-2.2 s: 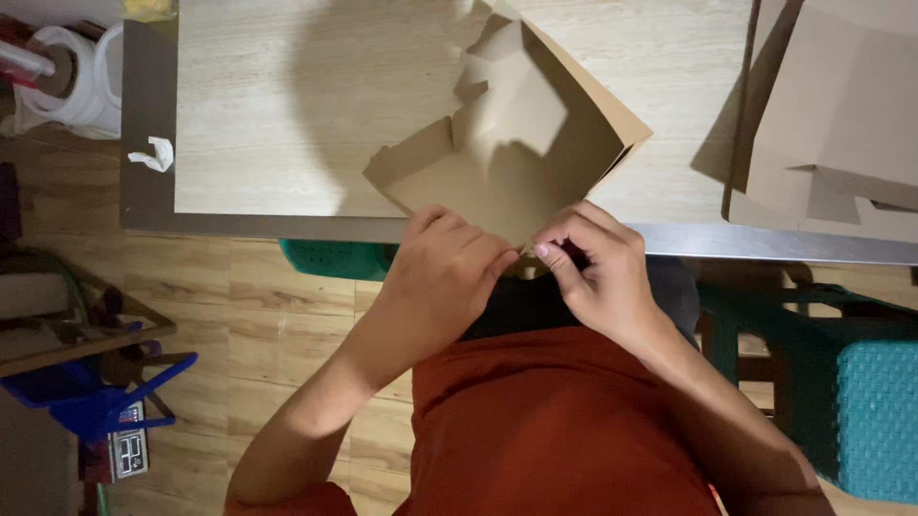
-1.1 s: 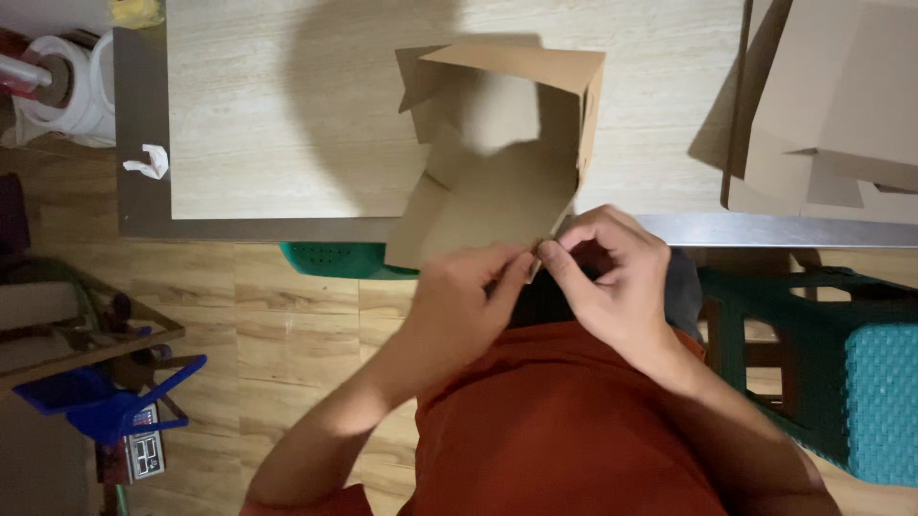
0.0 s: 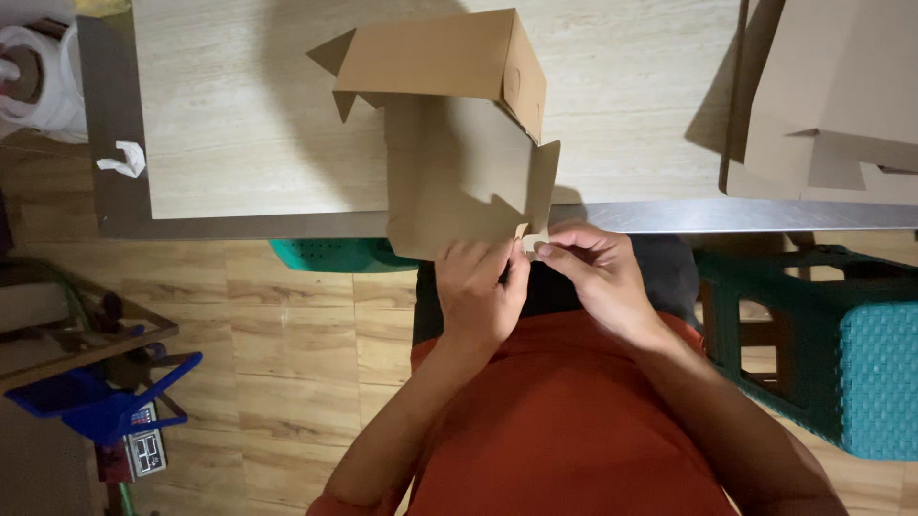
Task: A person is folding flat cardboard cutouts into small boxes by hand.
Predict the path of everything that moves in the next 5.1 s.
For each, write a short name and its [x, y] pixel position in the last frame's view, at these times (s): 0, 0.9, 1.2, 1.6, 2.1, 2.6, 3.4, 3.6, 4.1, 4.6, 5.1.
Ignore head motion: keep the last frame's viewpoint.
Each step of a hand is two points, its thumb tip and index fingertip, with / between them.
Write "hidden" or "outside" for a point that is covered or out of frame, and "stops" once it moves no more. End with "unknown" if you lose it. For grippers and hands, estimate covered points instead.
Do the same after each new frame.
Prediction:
brown cardboard box: [452, 129] [447, 136] [448, 138] [455, 129] [457, 139] [454, 139] [477, 135] [485, 137] [488, 118] [504, 121] [503, 91]
left hand: [511, 244]/[513, 256] [537, 257]/[524, 235] [539, 262]/[527, 240] [539, 262]/[529, 234] [557, 266]/[549, 239] [534, 256]/[536, 228] [436, 249]/[433, 258] [404, 223]/[404, 243] [353, 118]/[347, 124] [416, 131]/[400, 103] [512, 209]/[504, 200]
right hand: [538, 249]/[536, 250] [541, 251]/[543, 256] [539, 254]/[543, 257] [545, 249]/[551, 238] [547, 244]/[544, 247] [535, 255]/[533, 240] [580, 167]/[619, 141] [586, 148]/[635, 108] [608, 164]/[616, 114] [594, 210]/[597, 172] [559, 226]/[554, 193]

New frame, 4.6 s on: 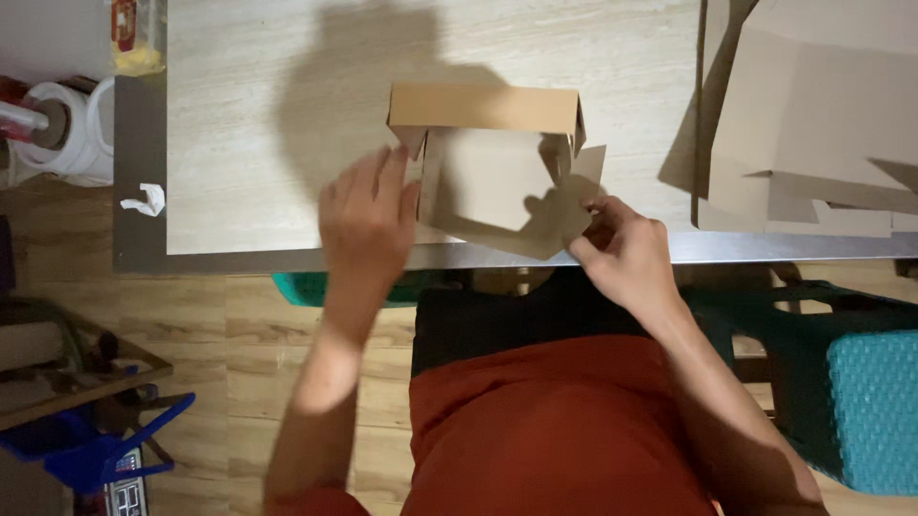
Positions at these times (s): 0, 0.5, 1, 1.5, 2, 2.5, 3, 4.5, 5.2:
brown cardboard box: [495, 165] [493, 139] [486, 138] [481, 143] [470, 141] [469, 141] [465, 144] [503, 155] [488, 230]
left hand: [417, 172]/[403, 149] [504, 243]/[496, 234] [508, 229]/[502, 227] [517, 231]/[518, 233] [513, 221]/[517, 226] [517, 222]/[520, 224] [539, 222]/[525, 214] [559, 229]/[536, 196] [539, 185]/[518, 194]
right hand: [578, 242]/[580, 209] [546, 256]/[541, 227] [536, 224]/[546, 200] [548, 238]/[547, 247] [537, 234]/[539, 247] [527, 229]/[528, 244] [521, 225]/[520, 235] [570, 218]/[565, 221] [574, 209]/[581, 193]

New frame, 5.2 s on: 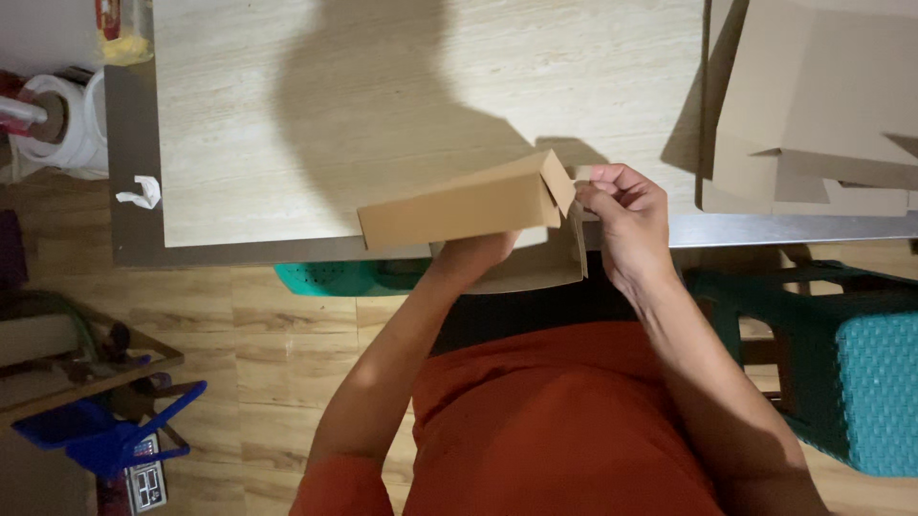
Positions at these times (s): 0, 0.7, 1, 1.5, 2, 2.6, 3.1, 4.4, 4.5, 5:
brown cardboard box: [485, 215] [461, 208] [459, 212] [457, 214] [462, 211] [483, 183] [471, 160] [486, 161] [482, 170] [479, 169]
left hand: [536, 167]/[516, 177] [553, 205]/[541, 185] [549, 207]/[536, 195] [504, 229]/[497, 225] [573, 174]/[560, 180] [546, 164]/[537, 184] [568, 190]/[547, 194] [546, 208]/[554, 203] [545, 208]/[555, 201] [560, 201]/[552, 182]
right hand: [573, 191]/[580, 175] [571, 190]/[587, 181] [564, 192]/[580, 191] [557, 195]/[571, 189] [556, 187]/[566, 179] [569, 173]/[574, 174] [574, 177]/[569, 167] [573, 184]/[578, 188] [572, 187]/[573, 187] [559, 177]/[564, 177]

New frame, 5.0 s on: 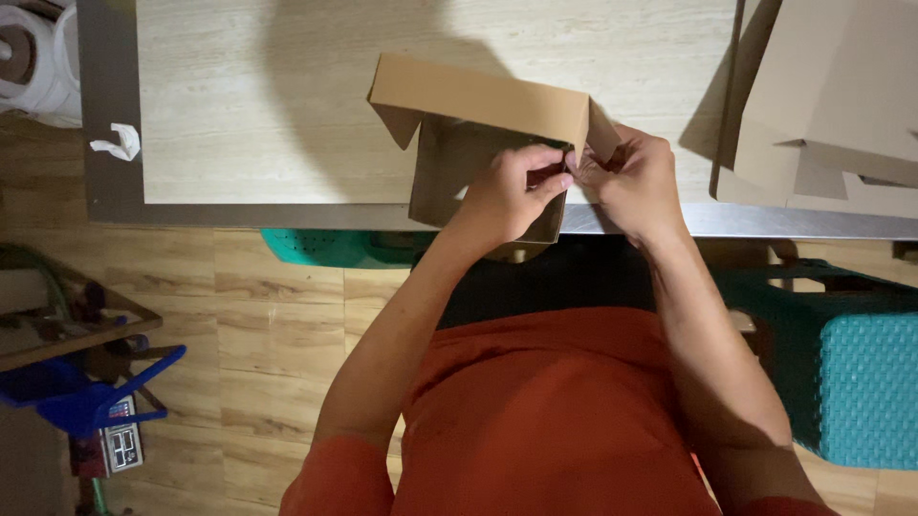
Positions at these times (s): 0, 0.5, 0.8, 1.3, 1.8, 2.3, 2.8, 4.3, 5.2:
brown cardboard box: [491, 140] [500, 127] [490, 141] [498, 170] [483, 167] [485, 130] [490, 112] [510, 98] [514, 179]
left hand: [575, 181]/[567, 159] [577, 183]/[576, 174] [577, 192]/[569, 193] [592, 189]/[563, 154] [566, 161]/[551, 193] [553, 149]/[550, 172] [555, 157]/[550, 171] [597, 168]/[579, 157] [457, 186]/[382, 133]
right hand: [573, 156]/[579, 156] [585, 148]/[584, 144] [572, 144]/[574, 176] [595, 137]/[594, 157] [585, 163]/[590, 154] [593, 167]/[596, 168] [585, 169]/[590, 172] [591, 161]/[588, 167] [614, 139]/[609, 146]

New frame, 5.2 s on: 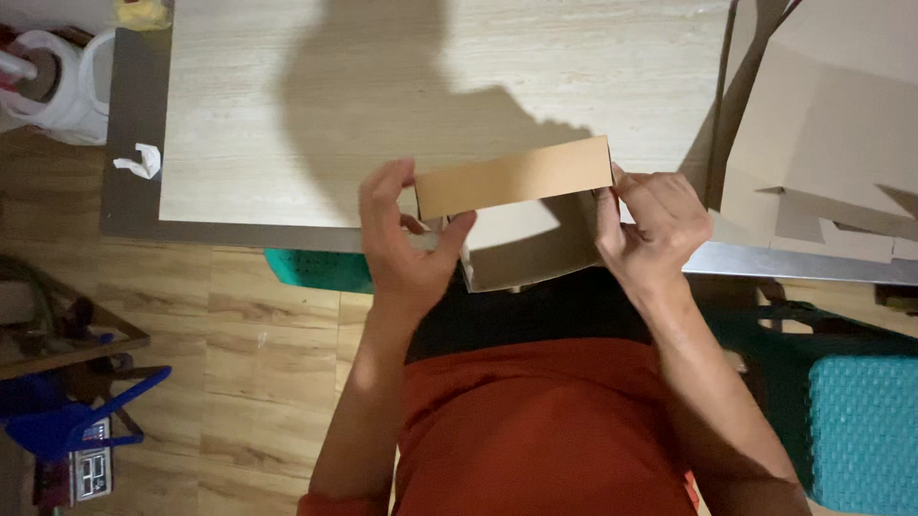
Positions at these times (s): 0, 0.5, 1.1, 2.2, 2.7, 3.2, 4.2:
brown cardboard box: [521, 208] [537, 219] [520, 212] [503, 224] [512, 212] [529, 190] [522, 187]
left hand: [469, 212]/[404, 161] [451, 247]/[462, 217] [434, 213]/[438, 191] [410, 220]/[427, 220] [459, 223]/[444, 209] [497, 254]/[476, 214] [481, 241]/[473, 224]
right hand: [612, 177]/[607, 183] [607, 223]/[607, 192] [647, 165]/[593, 178] [546, 208]/[574, 175] [539, 209]/[566, 192] [578, 190]/[596, 180] [535, 231]/[613, 172]

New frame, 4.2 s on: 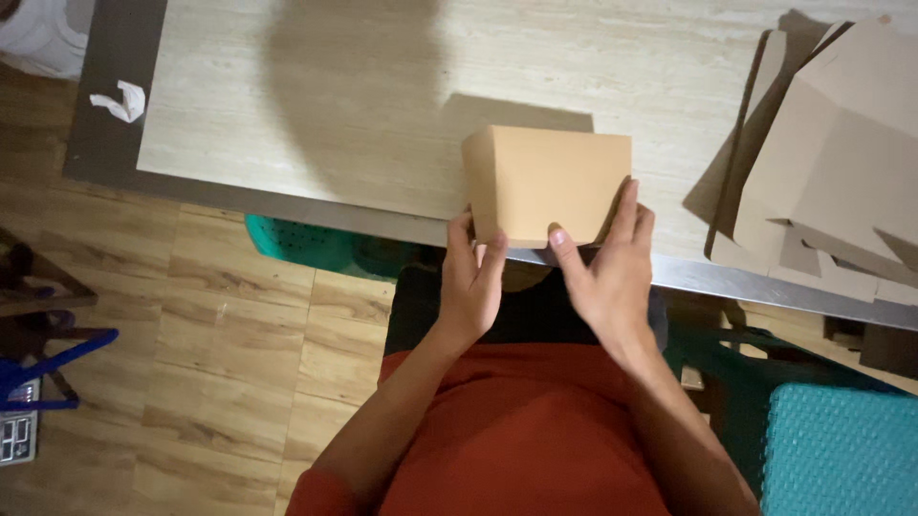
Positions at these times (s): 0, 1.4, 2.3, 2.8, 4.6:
brown cardboard box: [548, 186] outside outside stops
left hand: [500, 237]/[488, 218] [422, 140]/[418, 139] [434, 153]/[428, 157] [426, 147]/[423, 149] [451, 161]/[450, 167]
right hand: [555, 234]/[637, 184] [616, 6]/[616, 24] outside [747, 144]/[802, 151] outside

